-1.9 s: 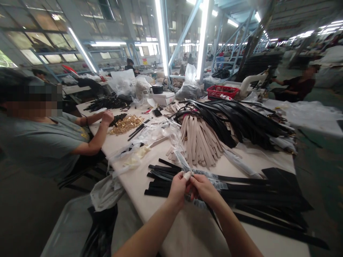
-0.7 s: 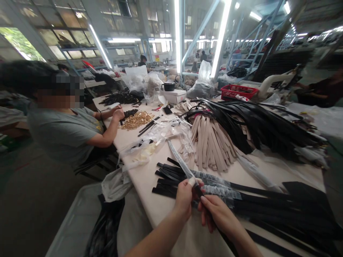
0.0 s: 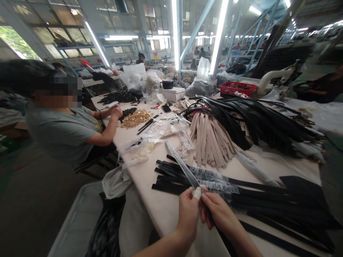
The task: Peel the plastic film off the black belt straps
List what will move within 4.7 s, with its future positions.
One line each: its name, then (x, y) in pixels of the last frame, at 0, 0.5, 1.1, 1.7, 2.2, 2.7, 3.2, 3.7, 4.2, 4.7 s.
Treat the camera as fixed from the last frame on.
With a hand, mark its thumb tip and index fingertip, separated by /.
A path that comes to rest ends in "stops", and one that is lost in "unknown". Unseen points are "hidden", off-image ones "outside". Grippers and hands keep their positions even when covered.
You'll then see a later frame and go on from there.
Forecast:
black belt strap: (206, 207) (209, 214) (201, 213) (194, 215) (200, 226) (197, 227) (201, 218) (196, 220) (198, 226) (200, 225)
clear plastic film sleeve: (182, 165) (183, 169) (180, 165) (179, 172) (186, 180) (181, 183) (183, 162) (176, 165) (180, 169) (181, 175)
left hand: (201, 188)/(205, 191) (192, 179)/(198, 182) (194, 186)/(196, 188) (192, 192)/(195, 196) (193, 199)/(200, 201) (190, 192)/(194, 193) (189, 196)/(194, 193) (179, 159)/(182, 159) (180, 166)/(184, 166) (183, 171)/(186, 170)
right hand: (200, 194)/(199, 209) (199, 197)/(198, 210) (195, 200)/(194, 213) (192, 207)/(191, 225) (199, 223)/(194, 237) (201, 223)/(197, 237) (182, 167)/(179, 172) (179, 172)/(176, 179) (181, 177)/(179, 187) (182, 178)/(181, 185)

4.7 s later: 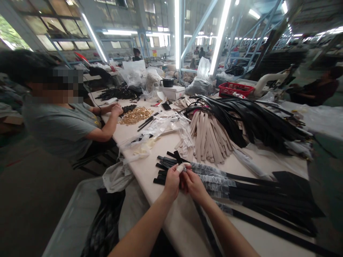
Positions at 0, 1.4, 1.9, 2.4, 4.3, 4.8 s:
black belt strap: (200, 213) (192, 205) (208, 191) (221, 175) hidden hidden
clear plastic film sleeve: (183, 168) (183, 187) (189, 174) (205, 169) hidden hidden
clear plastic film sleeve: hidden hidden hidden hidden (182, 143) (185, 154)
left hand: (185, 164)/(187, 164) (217, 251)/(225, 255) (203, 192)/(209, 187) (181, 162)/(188, 160) (183, 143)/(182, 149) (189, 162)/(188, 165)

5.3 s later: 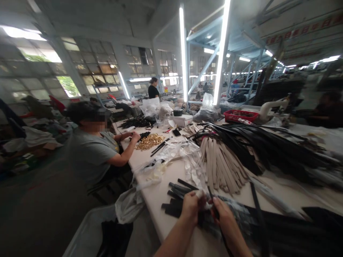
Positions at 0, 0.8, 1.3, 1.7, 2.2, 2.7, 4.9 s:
black belt strap: (212, 200) (211, 206) (210, 219) (216, 235) (207, 227) (208, 233) (207, 230)
clear plastic film sleeve: (202, 186) (193, 179) (195, 180) (201, 191) (197, 190) (197, 194) (194, 200)
left hand: (204, 190)/(204, 194) (203, 187)/(203, 190) (202, 194)/(204, 200) (207, 208)/(208, 218) (205, 205)/(210, 210) (202, 204)/(208, 208) (202, 215)/(207, 221)

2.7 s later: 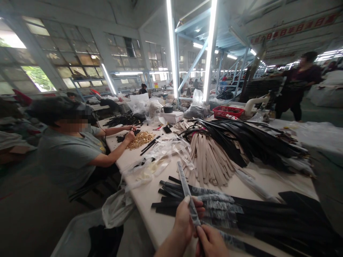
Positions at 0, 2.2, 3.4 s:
black belt strap: (198, 228) (196, 227) (196, 237)
clear plastic film sleeve: (187, 191) (184, 198) (180, 197)
left hand: (192, 201)/(198, 204) (191, 212)/(196, 217) (178, 188)/(183, 196)

